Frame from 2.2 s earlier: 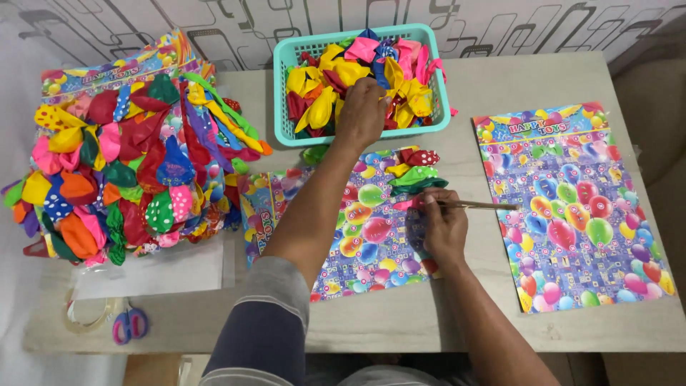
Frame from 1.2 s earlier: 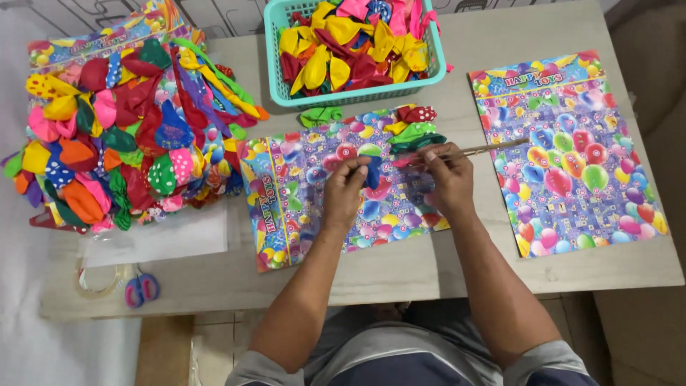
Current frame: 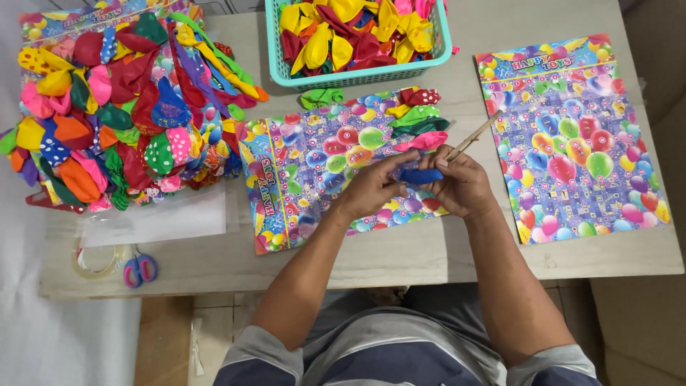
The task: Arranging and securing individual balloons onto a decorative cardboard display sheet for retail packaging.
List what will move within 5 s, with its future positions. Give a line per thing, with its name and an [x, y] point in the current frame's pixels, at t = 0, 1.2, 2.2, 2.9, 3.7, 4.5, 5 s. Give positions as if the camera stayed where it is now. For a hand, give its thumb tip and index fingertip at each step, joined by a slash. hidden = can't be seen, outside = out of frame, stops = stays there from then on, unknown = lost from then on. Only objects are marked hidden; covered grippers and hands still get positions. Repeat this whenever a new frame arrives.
blue balloon: [421, 176] [430, 161] [408, 162] [432, 151] [404, 160] [401, 166] [402, 165]
thin wooden stick tool: [468, 140] [503, 129] [466, 149] [499, 142] [449, 140] [444, 158] [446, 154]
left hand: [403, 186]/[417, 149] [384, 156]/[386, 148] [399, 165]/[397, 158] [376, 149]/[378, 142] [339, 113]/[334, 108] [343, 104]/[341, 105] [342, 106]/[343, 107]
right hand: [439, 162]/[436, 163] [457, 155]/[457, 156] [415, 157]/[417, 154] [446, 140]/[446, 147] [402, 154]/[407, 166] [399, 161]/[401, 159] [407, 160]/[408, 160]

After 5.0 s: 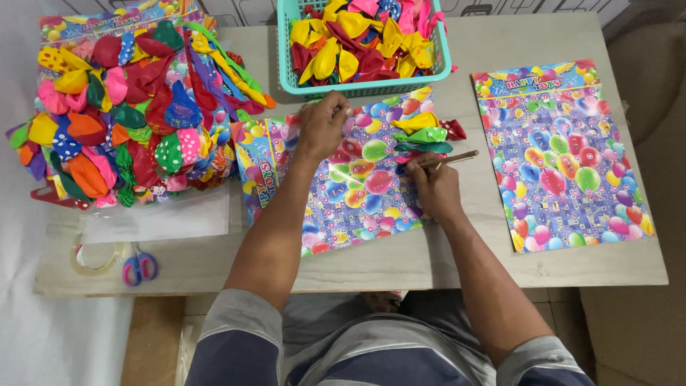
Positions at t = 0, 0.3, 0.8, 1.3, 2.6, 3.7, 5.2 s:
blue balloon: [403, 169] [398, 171] [391, 167] [401, 164] [405, 161] [417, 157] [417, 157]
red polka-dot balloon: [452, 130] [452, 130] [452, 130] [452, 130] [452, 130] [452, 130] [419, 183]
thin wooden stick tool: [446, 160] [437, 177] [428, 178] [445, 163] [455, 161] [476, 164] [456, 158]
balloon-print cardboard display sheet: [338, 179] [333, 179] [330, 177] [333, 182] [334, 178] [346, 173] [348, 168]
left hand: [349, 111]/[349, 112] [349, 110]/[349, 110] [350, 105]/[351, 106] [364, 115]/[358, 102] [370, 106]/[370, 96] [397, 177]/[389, 148] [400, 180]/[401, 173]
right hand: [409, 165]/[409, 165] [398, 174]/[399, 170] [394, 171]/[394, 169] [407, 164]/[409, 163] [421, 156]/[419, 159] [441, 149]/[434, 153] [448, 157]/[434, 173]

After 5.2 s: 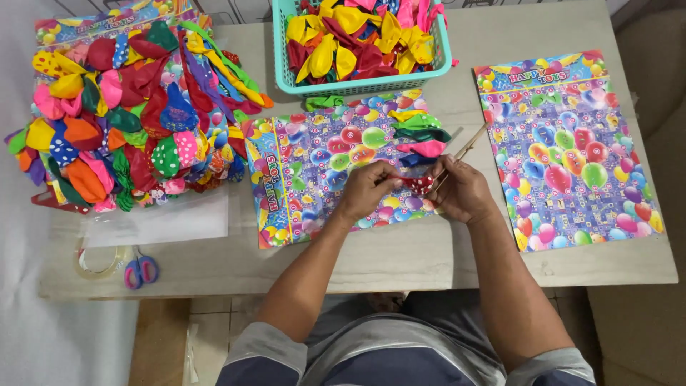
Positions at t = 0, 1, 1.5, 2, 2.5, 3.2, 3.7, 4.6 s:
red polka-dot balloon: [419, 184] [421, 176] [408, 174] [401, 172] [398, 174] [402, 175] [501, 138] [410, 171]
thin wooden stick tool: [457, 158] [510, 140] [464, 154] [455, 159] [448, 158] [453, 159] [569, 145] [456, 147]
left hand: [400, 182]/[400, 174] [392, 178]/[402, 173] [395, 178]/[395, 170] [391, 173]/[393, 167] [392, 178]/[393, 168] [393, 176]/[395, 170] [394, 183]/[396, 169] [385, 228]/[405, 199]
right hand: [448, 157]/[434, 173] [480, 139]/[459, 150] [429, 153]/[417, 158] [421, 155]/[412, 163] [412, 157]/[405, 165] [407, 165]/[405, 173] [518, 132]/[511, 139] [416, 160]/[414, 171]

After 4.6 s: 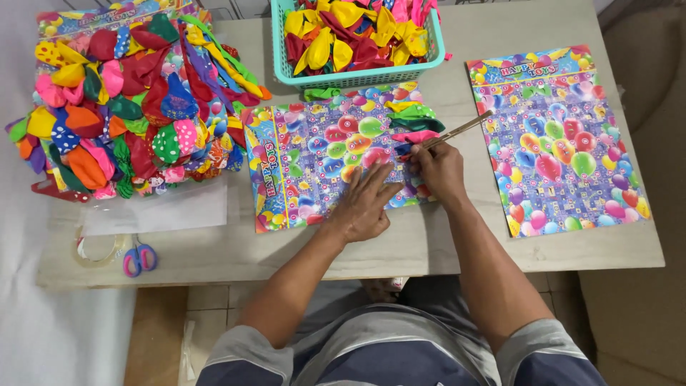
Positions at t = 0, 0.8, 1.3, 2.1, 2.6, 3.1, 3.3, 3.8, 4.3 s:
thin wooden stick tool: [450, 134] [460, 135] [449, 141] [441, 145] [461, 146] [482, 127] [475, 127] [470, 116] [476, 125]
left hand: [382, 214]/[402, 186] [377, 188]/[393, 168] [378, 189]/[391, 165] [376, 190]/[390, 164] [379, 195]/[388, 168] [400, 217]/[389, 173] [397, 204]/[391, 174] [389, 199]/[389, 173] [347, 128]/[339, 113]
right hand: [412, 148]/[410, 158] [420, 147]/[417, 158] [413, 153]/[413, 157] [403, 156]/[403, 154] [426, 142]/[421, 150] [443, 122]/[438, 125] [436, 131]/[434, 128] [431, 115]/[430, 121] [437, 126]/[432, 128]

